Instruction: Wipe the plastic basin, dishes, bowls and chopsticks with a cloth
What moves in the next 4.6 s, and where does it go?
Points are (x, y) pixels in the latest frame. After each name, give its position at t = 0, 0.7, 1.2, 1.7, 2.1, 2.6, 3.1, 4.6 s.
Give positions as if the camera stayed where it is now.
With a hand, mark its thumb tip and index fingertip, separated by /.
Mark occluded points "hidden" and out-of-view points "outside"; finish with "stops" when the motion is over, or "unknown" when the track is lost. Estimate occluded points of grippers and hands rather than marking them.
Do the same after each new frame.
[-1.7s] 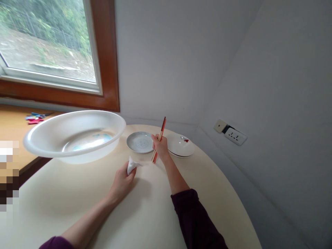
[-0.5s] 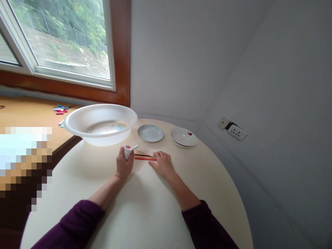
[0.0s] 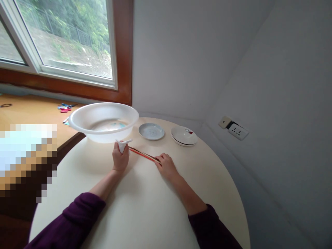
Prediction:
bunch of chopsticks: (142, 154) (119, 165) stops
white cloth: (122, 145) (129, 147) (137, 152) (135, 150) (132, 148) (133, 149) stops
white dish with red flower pattern: (184, 135) (184, 135) (184, 135) (185, 137) (185, 137) (185, 137) (184, 138) (155, 161)
left hand: (127, 144)/(125, 145) (134, 147)/(131, 148) (138, 154)/(137, 156) (135, 154)/(135, 155) (133, 152)/(132, 154) (134, 153)/(133, 155) (134, 154)/(134, 155) (137, 155)/(135, 156)
right hand: (156, 162)/(155, 159) (152, 157)/(155, 147) (181, 144)/(182, 142) (178, 143)/(182, 146) (178, 144)/(182, 147) (180, 144)/(182, 146) (180, 144)/(180, 146) (157, 179)/(158, 177)

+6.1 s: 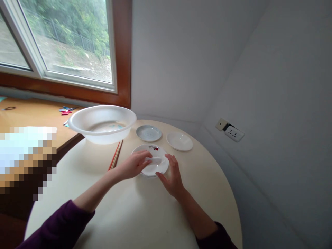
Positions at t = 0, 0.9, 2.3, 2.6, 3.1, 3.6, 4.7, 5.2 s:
white cloth: (155, 162) (162, 170) (156, 173) (150, 175) (148, 179) (147, 176) (146, 181) (155, 173)
white dish with red flower pattern: (150, 160) (150, 161) (149, 163) (152, 160) (147, 161) (145, 161) (143, 162) (139, 172)
left hand: (149, 162)/(149, 165) (130, 158)/(126, 153) (137, 162)/(135, 157) (143, 165)/(138, 155) (140, 173)/(136, 153) (138, 168)/(138, 155) (134, 173)/(136, 160) (130, 160)/(136, 156)
right hand: (157, 172)/(166, 156) (168, 173)/(162, 167) (157, 179)/(148, 172) (156, 178)/(149, 172) (152, 180)/(143, 175) (155, 176)/(147, 172) (151, 181)/(143, 174) (160, 174)/(150, 167)

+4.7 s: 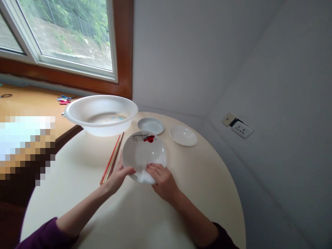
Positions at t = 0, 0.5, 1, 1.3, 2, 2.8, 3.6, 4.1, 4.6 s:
white cloth: (147, 176) (156, 168) (152, 172) (139, 188) (144, 182) (151, 184) (146, 186) (173, 159) (175, 157)
white dish with red flower pattern: (144, 157) (140, 168) (146, 177) (147, 180) (145, 176) (144, 175) (144, 168) (147, 176) (147, 167)
left hand: (135, 168)/(137, 154) (131, 156)/(137, 151) (136, 161)/(142, 160) (138, 167)/(143, 167) (131, 169)/(140, 164) (130, 168)/(132, 169) (129, 163)/(135, 159) (130, 167)/(137, 163) (138, 164)/(140, 160)
right hand: (153, 176)/(145, 170) (162, 170)/(151, 162) (162, 178)/(151, 162) (148, 195)/(133, 179) (150, 186)/(143, 168) (155, 183)/(147, 184) (151, 188)/(142, 189) (178, 165)/(170, 162) (170, 171)/(166, 163)

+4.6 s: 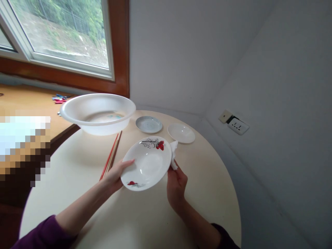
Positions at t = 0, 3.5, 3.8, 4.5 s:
white cloth: (174, 154) hidden hidden (170, 173)
white dish with red flower pattern: (146, 164) (152, 185) (149, 184) (142, 167)
left hand: (137, 161)/(139, 158) (141, 163)/(135, 164) (139, 160)/(131, 164) (134, 154)/(132, 153)

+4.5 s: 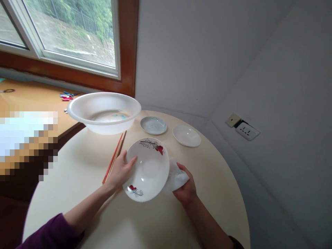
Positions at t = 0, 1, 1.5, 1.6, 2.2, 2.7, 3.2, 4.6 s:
white cloth: (175, 178) (163, 183) (160, 163) (157, 155) (156, 138) stops
white dish with red flower pattern: (146, 169) (150, 156) (159, 134) (158, 128) (160, 119) (156, 121) stops
left hand: (139, 156)/(136, 154) (135, 153)/(134, 153) (142, 158)/(142, 154) (142, 158)/(142, 155) (142, 158)/(142, 158) stops
right hand: (174, 163)/(169, 160) (162, 164)/(156, 169) (165, 147)/(161, 145) (163, 142)/(159, 140) (162, 131)/(158, 132) (161, 130)/(156, 132) stops

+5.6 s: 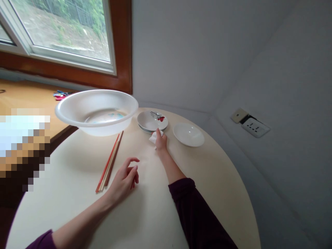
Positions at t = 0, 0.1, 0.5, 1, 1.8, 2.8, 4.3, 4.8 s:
white cloth: (154, 138) (154, 141) (151, 154) (142, 167) hidden (174, 175) (140, 167) (148, 178)
plain white dish: (188, 134) (188, 134) (188, 134) (188, 134) (188, 135) (171, 150) (148, 169) (148, 167)
left hand: (139, 165)/(140, 164) (140, 166)/(140, 164) (141, 168)/(141, 164) (141, 172)/(137, 174) (141, 173)/(139, 175) (134, 167)/(139, 152) (137, 162)/(143, 159) (134, 157)/(145, 157)
right hand: (158, 128)/(152, 134) (158, 131)/(151, 136) (149, 157)/(147, 147) (141, 171)/(134, 167) (184, 146)/(182, 143) (177, 174)/(168, 167) (137, 170)/(133, 159) (149, 183)/(150, 185)

